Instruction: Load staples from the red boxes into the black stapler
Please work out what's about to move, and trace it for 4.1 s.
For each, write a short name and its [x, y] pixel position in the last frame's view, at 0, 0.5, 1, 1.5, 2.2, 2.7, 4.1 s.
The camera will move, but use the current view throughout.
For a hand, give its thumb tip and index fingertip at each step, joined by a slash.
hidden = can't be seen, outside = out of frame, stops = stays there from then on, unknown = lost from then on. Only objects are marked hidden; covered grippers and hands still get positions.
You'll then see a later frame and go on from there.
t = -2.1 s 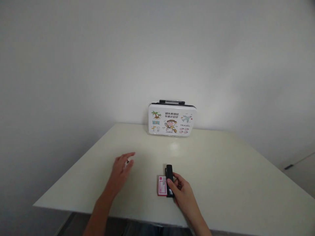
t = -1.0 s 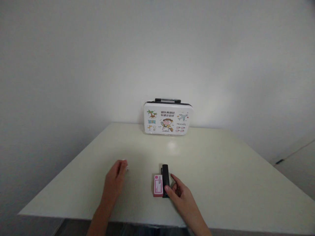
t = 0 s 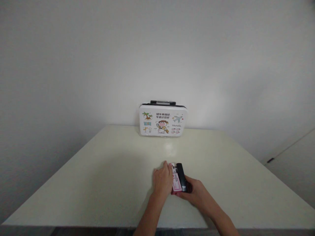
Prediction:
black stapler: [181, 177] [208, 171] stops
small white staple box: [174, 168] [198, 162] [195, 162] stops
red staple box with white label: [176, 182] [203, 175] stops
left hand: [171, 166]/[169, 164] [193, 159]/[185, 156] [149, 187]/[152, 173] stops
right hand: [179, 194]/[177, 181] [213, 182]/[214, 165] [160, 186]/[163, 171] stops

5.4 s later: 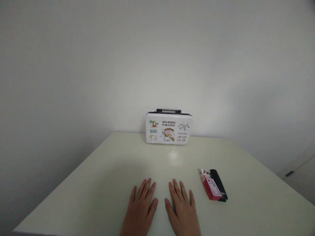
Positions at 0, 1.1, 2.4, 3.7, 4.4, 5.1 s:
black stapler: [219, 184] [219, 184] [219, 184] [219, 184] [191, 183] [166, 182]
small white staple box: [204, 172] [204, 172] [204, 172] [204, 172] [202, 173] [159, 174]
red staple box with white label: [213, 188] [213, 188] [213, 188] [213, 188] [209, 188] [157, 190]

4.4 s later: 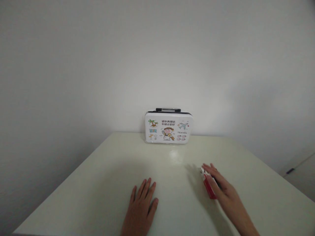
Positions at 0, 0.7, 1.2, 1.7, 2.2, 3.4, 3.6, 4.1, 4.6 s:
black stapler: [192, 182] [166, 182] [168, 182] [168, 182] [168, 190] [177, 194] stops
small white staple box: [203, 172] [159, 174] [152, 173] stops
red staple box with picture: hidden hidden [146, 193] [146, 193] [147, 193] [164, 209] [167, 208] [156, 209] [154, 210]
red staple box with white label: [210, 187] [158, 190] [135, 180] [121, 198] stops
left hand: [155, 199]/[157, 184] [152, 189]/[150, 179] [139, 179]/[131, 171] [123, 197]/[116, 187] [151, 195]/[148, 185] [158, 218]/[158, 207] [157, 218]/[158, 207] [156, 218]/[159, 201] [158, 218]/[159, 196]
right hand: [208, 179]/[204, 168] [165, 179]/[170, 170] [166, 182]/[173, 172] [166, 183]/[172, 172] [168, 191]/[170, 181] [177, 200]/[177, 211] [172, 204]/[176, 212] [161, 196]/[160, 192] [154, 197]/[152, 197]

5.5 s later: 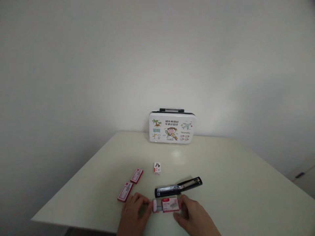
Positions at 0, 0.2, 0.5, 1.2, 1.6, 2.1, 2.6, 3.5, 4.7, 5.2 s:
black stapler: [178, 188] [178, 188] [181, 186] [168, 186] [169, 185] [162, 174] [138, 192] [122, 186] stops
small white staple box: [157, 168] [157, 168] [157, 168] [157, 168] [157, 168] [157, 168] [133, 179] [118, 174] stops
red staple box with picture: [168, 205] [166, 206] [167, 205] [147, 202] [133, 193] [149, 183] [129, 194] [112, 191] stops
red staple box with white label: [137, 175] [137, 175] [137, 175] [137, 175] [137, 175] [144, 169] [127, 179] [113, 175] stops
left hand: [153, 204]/[151, 206] [157, 203]/[157, 206] [169, 211]/[164, 192] [150, 204]/[145, 197] [138, 191]/[133, 176] [151, 182]/[149, 167] [129, 194]/[132, 181] [161, 196]/[161, 180] stops
right hand: [178, 215]/[178, 211] [175, 217]/[177, 216] [194, 195]/[196, 184] [173, 192]/[170, 187] [175, 191]/[174, 188] [159, 171]/[162, 167] [135, 193]/[137, 182] [181, 196]/[183, 181] [180, 198]/[179, 182] unknown

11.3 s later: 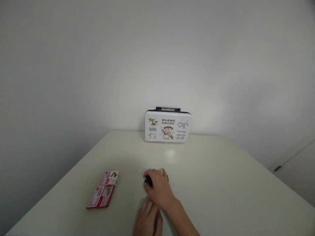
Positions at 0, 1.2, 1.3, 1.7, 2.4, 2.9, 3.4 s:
black stapler: [149, 180] [175, 182] stops
red staple box with picture: [105, 196] [149, 205] [152, 206] [175, 200] [172, 202] [172, 204] [177, 204]
right hand: [150, 183]/[144, 176] [182, 209]/[178, 201] [175, 208]/[171, 205] [180, 197]/[182, 202] [178, 195]/[180, 204] [178, 196]/[180, 207] [182, 198]/[179, 199]

